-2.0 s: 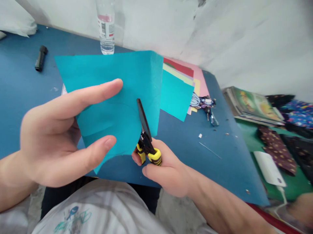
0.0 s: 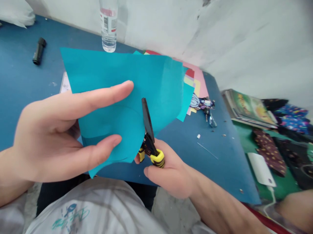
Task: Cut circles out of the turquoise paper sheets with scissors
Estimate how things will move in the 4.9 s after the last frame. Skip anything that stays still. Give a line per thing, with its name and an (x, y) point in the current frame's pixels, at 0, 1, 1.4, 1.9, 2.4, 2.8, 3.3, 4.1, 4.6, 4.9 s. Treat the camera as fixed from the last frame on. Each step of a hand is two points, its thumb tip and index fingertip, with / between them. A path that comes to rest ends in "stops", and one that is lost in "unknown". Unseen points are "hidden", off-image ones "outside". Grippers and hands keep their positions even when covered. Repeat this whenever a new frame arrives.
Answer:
turquoise paper sheet with curved cuts: (127, 106) (128, 107) (129, 107) (128, 107) (128, 108) (127, 111) (126, 112) (111, 109) (120, 112) (127, 115)
right hand: (146, 173)/(141, 163) (145, 171)/(142, 163) (145, 170)/(144, 163) (146, 169)/(145, 163) (147, 170)/(145, 161) (150, 168)/(145, 160) (152, 180)/(139, 161) (161, 180)/(147, 160) (153, 179)/(142, 160) (148, 178)/(141, 159)

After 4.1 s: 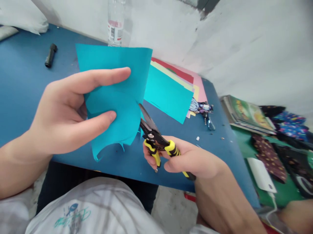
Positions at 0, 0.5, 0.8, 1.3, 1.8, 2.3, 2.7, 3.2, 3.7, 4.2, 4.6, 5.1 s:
turquoise paper sheet with curved cuts: (120, 98) (126, 105) (131, 107) (133, 106) (132, 106) (131, 107) (129, 108) (129, 108) (129, 108) (128, 107) (128, 106) (130, 104)
left hand: (172, 111)/(140, 7) (119, 130)/(145, 88) (137, 128)/(146, 78) (196, 127)/(181, 22) (138, 135)/(150, 71) (122, 132)/(145, 84) (154, 143)/(181, 43) (119, 130)/(141, 95) (122, 128)/(140, 95) (152, 143)/(163, 54) (179, 162)/(204, 34) (113, 133)/(142, 75)
right hand: (160, 172)/(147, 155) (153, 172)/(142, 155) (148, 170)/(142, 154) (147, 167)/(142, 156) (147, 164)/(142, 154) (145, 165)/(138, 154) (142, 162)/(138, 151) (142, 163)/(139, 153) (143, 164)/(139, 154) (142, 164)/(139, 154) (142, 164)/(141, 154) (143, 163)/(138, 152)

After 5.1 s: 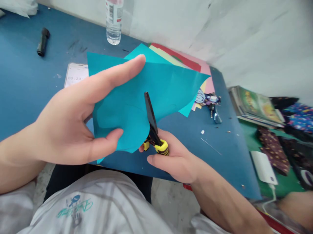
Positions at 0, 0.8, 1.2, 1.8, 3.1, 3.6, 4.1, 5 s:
left hand: (115, 131)/(151, 62) (113, 134)/(154, 48) unknown
right hand: (146, 160)/(142, 149) (150, 161)/(146, 151) (151, 161)/(148, 151) stops

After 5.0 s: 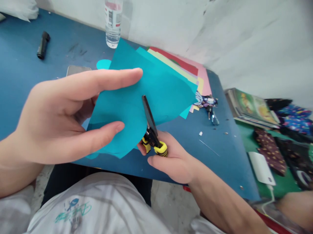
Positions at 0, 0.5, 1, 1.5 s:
left hand: (126, 129)/(133, 77) (127, 128)/(132, 71) (133, 135)/(137, 63) (125, 132)/(133, 79)

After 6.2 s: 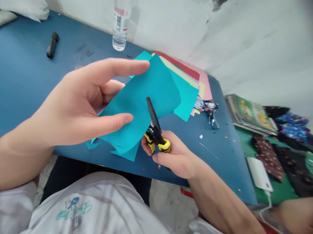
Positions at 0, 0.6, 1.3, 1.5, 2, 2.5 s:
turquoise paper sheet with curved cuts: (138, 104) (143, 104) (146, 109) stops
left hand: (138, 115)/(147, 68) (137, 110)/(146, 78) (140, 112)/(135, 90) (140, 108)/(134, 90) (134, 107)/(133, 89) (134, 106)/(133, 88)

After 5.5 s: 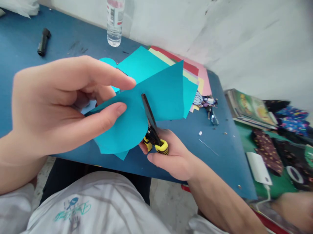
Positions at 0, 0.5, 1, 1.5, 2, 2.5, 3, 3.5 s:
turquoise paper sheet with curved cuts: hidden (136, 109) (138, 107) (143, 104) (146, 107) (144, 109) stops
yellow and black scissors: (153, 135) (153, 134) (154, 133) (158, 131) stops
right hand: (147, 159)/(148, 152) (148, 160)/(148, 153) (147, 159)/(146, 150) (146, 157)/(147, 148) (145, 156)/(142, 147) stops

